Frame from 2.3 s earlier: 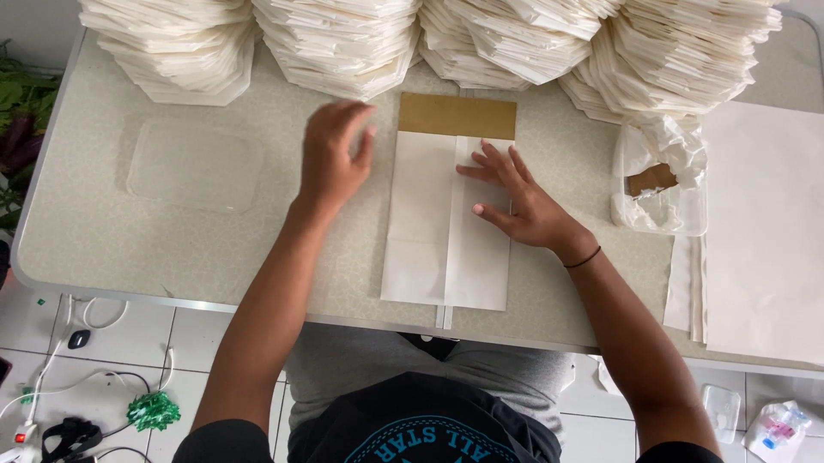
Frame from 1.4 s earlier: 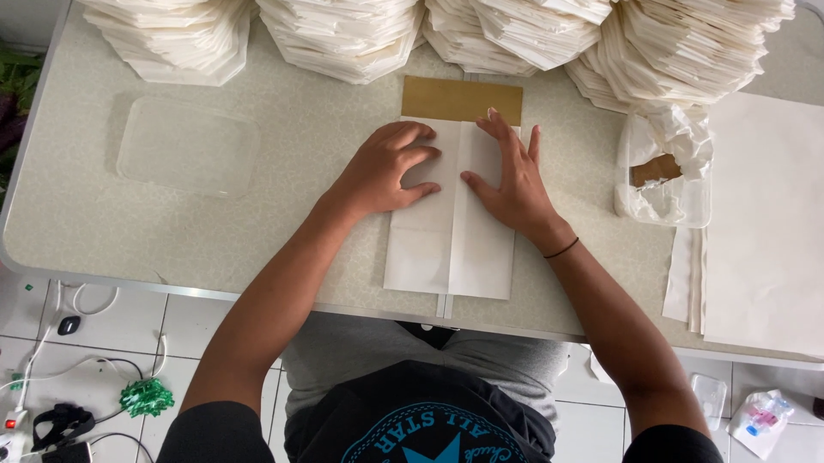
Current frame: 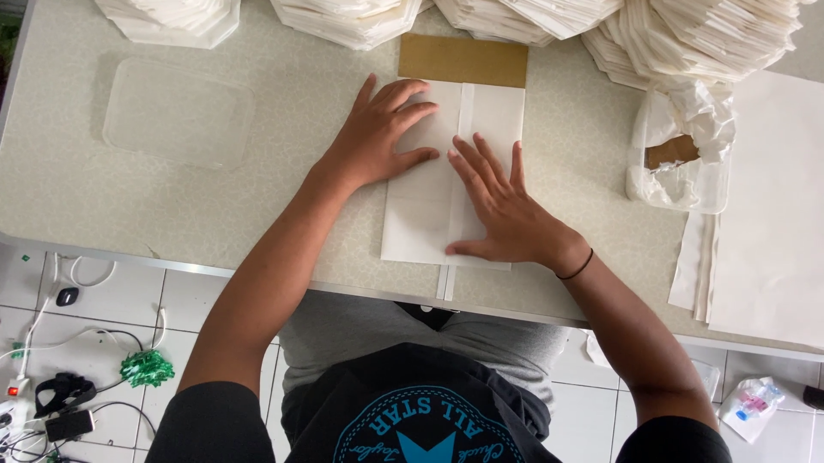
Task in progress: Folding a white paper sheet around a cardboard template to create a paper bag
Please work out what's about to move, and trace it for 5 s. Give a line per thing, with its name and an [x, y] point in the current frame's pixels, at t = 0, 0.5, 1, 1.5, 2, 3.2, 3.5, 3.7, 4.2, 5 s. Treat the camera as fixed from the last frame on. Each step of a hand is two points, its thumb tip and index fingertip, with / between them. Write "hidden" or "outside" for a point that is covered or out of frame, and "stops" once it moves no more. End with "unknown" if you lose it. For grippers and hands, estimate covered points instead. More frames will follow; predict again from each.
left hand: [437, 153]/[435, 109] [440, 153]/[436, 108] [433, 146]/[433, 109] [432, 146]/[432, 109] [429, 148]/[431, 114] [427, 146]/[432, 114] [428, 152]/[430, 116] [432, 188]/[431, 133] [414, 227]/[445, 157] [429, 200]/[442, 158]
right hand: [442, 255]/[449, 154] [445, 284]/[435, 172] [464, 251]/[425, 213] [457, 242]/[416, 234] [476, 259]/[438, 191] [477, 238]/[444, 201] [479, 229]/[446, 193] [490, 219]/[457, 168] [471, 198]/[476, 117] [489, 216]/[492, 121]

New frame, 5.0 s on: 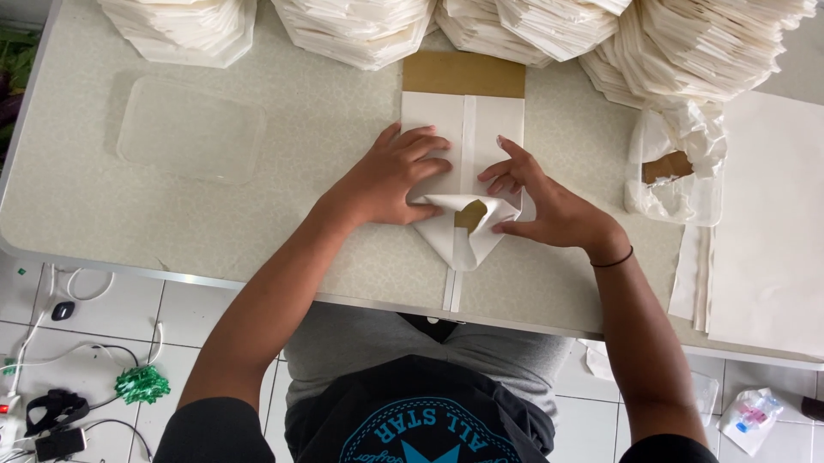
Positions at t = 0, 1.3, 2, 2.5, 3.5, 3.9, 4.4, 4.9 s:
left hand: [437, 213]/[449, 172] [478, 203]/[482, 196] [479, 186]/[489, 182] [449, 197]/[461, 163] [430, 204]/[450, 171] [425, 206]/[445, 165] [428, 190]/[442, 162] [437, 171]/[435, 175]
right hand: [496, 229]/[499, 138] [482, 214]/[478, 147] [482, 203]/[477, 156] [483, 195]/[481, 152] [483, 208]/[476, 162] [484, 208]/[476, 162] [483, 202]/[482, 148] [484, 179]/[486, 144]

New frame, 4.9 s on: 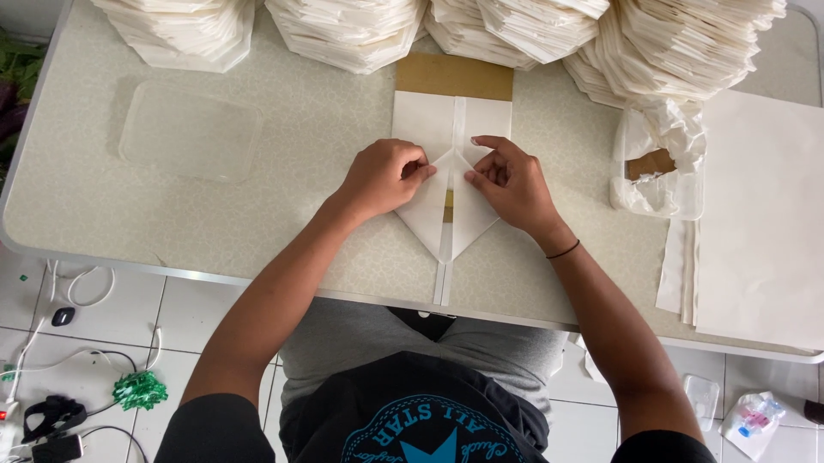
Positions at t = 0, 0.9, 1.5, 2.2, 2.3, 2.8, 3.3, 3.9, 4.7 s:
left hand: [427, 169]/[425, 173] [455, 156]/[454, 152] [456, 153]/[462, 149] [456, 151]/[456, 157] [454, 153]/[456, 157] [446, 153]/[451, 158] [446, 153]/[447, 153] [446, 158]/[439, 150] [433, 179]/[437, 137]
right hand: [472, 177]/[473, 142] [461, 168]/[467, 128] [460, 167]/[471, 125] [459, 162]/[475, 115] [459, 159]/[475, 113] [466, 151]/[476, 114] [460, 151]/[466, 121] [464, 173]/[470, 133] [473, 178]/[487, 125]

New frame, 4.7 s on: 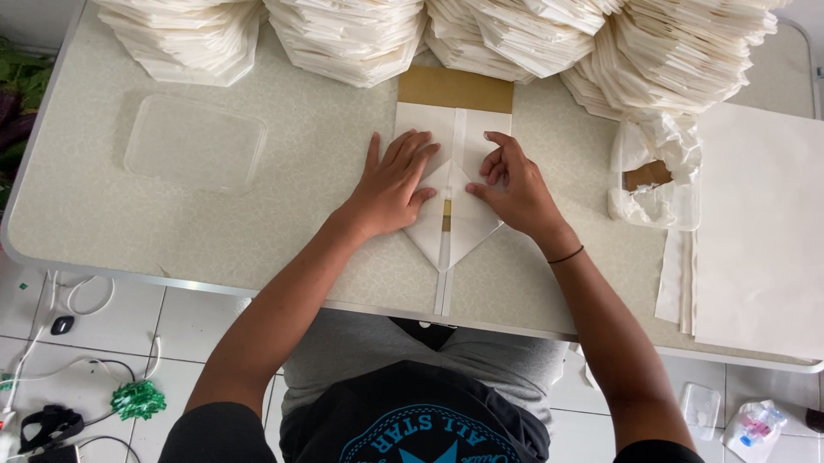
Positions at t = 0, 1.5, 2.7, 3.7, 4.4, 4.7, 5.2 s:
left hand: [433, 190]/[437, 149] [435, 193]/[446, 169] [431, 204]/[443, 184] [427, 205]/[440, 180] [431, 205]/[438, 183] [431, 206]/[439, 183] [431, 209]/[416, 184]
right hand: [473, 190]/[486, 137] [459, 185]/[460, 131] [459, 200]/[460, 145] [414, 345]/[443, 278] [384, 321]/[405, 244] [401, 367]/[424, 281] [482, 223]/[502, 172]

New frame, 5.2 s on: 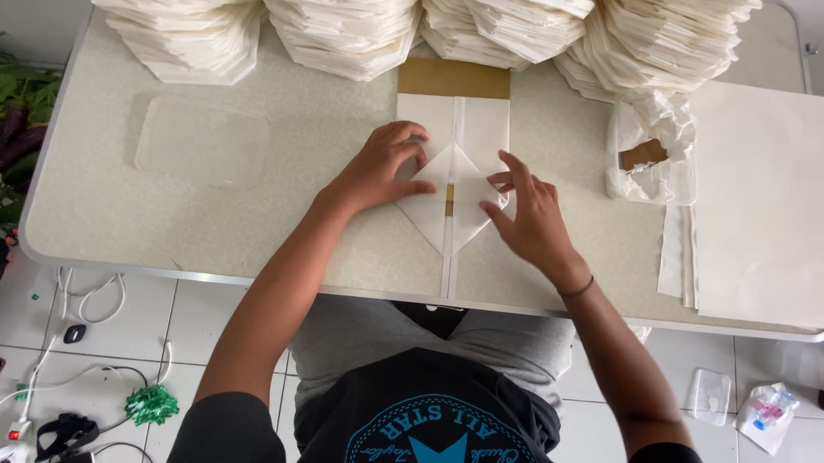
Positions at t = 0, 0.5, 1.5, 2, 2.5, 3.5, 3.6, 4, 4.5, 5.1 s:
white paper bag: [452, 175] [452, 172] [452, 175] [452, 173] [453, 174] [452, 176] [451, 177] [453, 178] [452, 209] [458, 228]
brown cardboard template: [455, 78] [455, 78] [455, 78] [455, 78] [455, 78] [455, 78] [455, 78] [455, 78] [454, 115] [466, 140]
left hand: [434, 193]/[419, 171] [424, 176]/[420, 172] [440, 190]/[444, 190] [429, 200]/[432, 194] [425, 226]/[437, 205] [425, 221]/[439, 199] [424, 221]/[439, 200] [423, 225]/[440, 201] [415, 281]/[441, 235] [424, 308]/[439, 275]
right hand: [484, 205]/[502, 154] [475, 180]/[482, 135] [473, 182]/[463, 166] [475, 186]/[464, 164] [469, 215]/[457, 200] [457, 226]/[453, 214] [456, 224]/[452, 209] [463, 230]/[456, 200] [471, 286]/[455, 242] [466, 310]/[459, 273]

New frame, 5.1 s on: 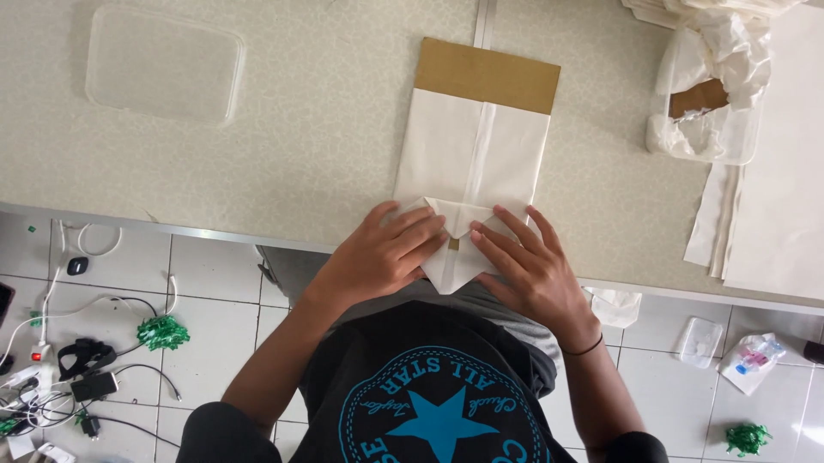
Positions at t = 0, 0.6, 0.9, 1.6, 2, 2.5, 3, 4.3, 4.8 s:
white paper bag: [469, 184] [469, 178] [469, 178] [469, 177] [468, 176] [468, 176] [468, 169] [470, 125] [488, 108]
brown cardboard template: [487, 76] [483, 71] [480, 70] [477, 70] [476, 70] [477, 69] [476, 61] [477, 12] outside
left hand: [426, 270]/[445, 237] [445, 243]/[440, 244] [446, 234]/[440, 237] [454, 236]/[450, 233] [455, 246]/[447, 234] [447, 228]/[441, 229] [459, 222]/[450, 192] [454, 249]/[455, 183] [448, 224]/[392, 134]
right hand: [472, 276]/[467, 238] [477, 251]/[485, 226] [475, 239]/[487, 209] [475, 239]/[487, 208] [465, 241]/[489, 196] [462, 229]/[483, 198] [459, 221]/[489, 174] [490, 198]/[554, 148] [541, 191]/[620, 147]

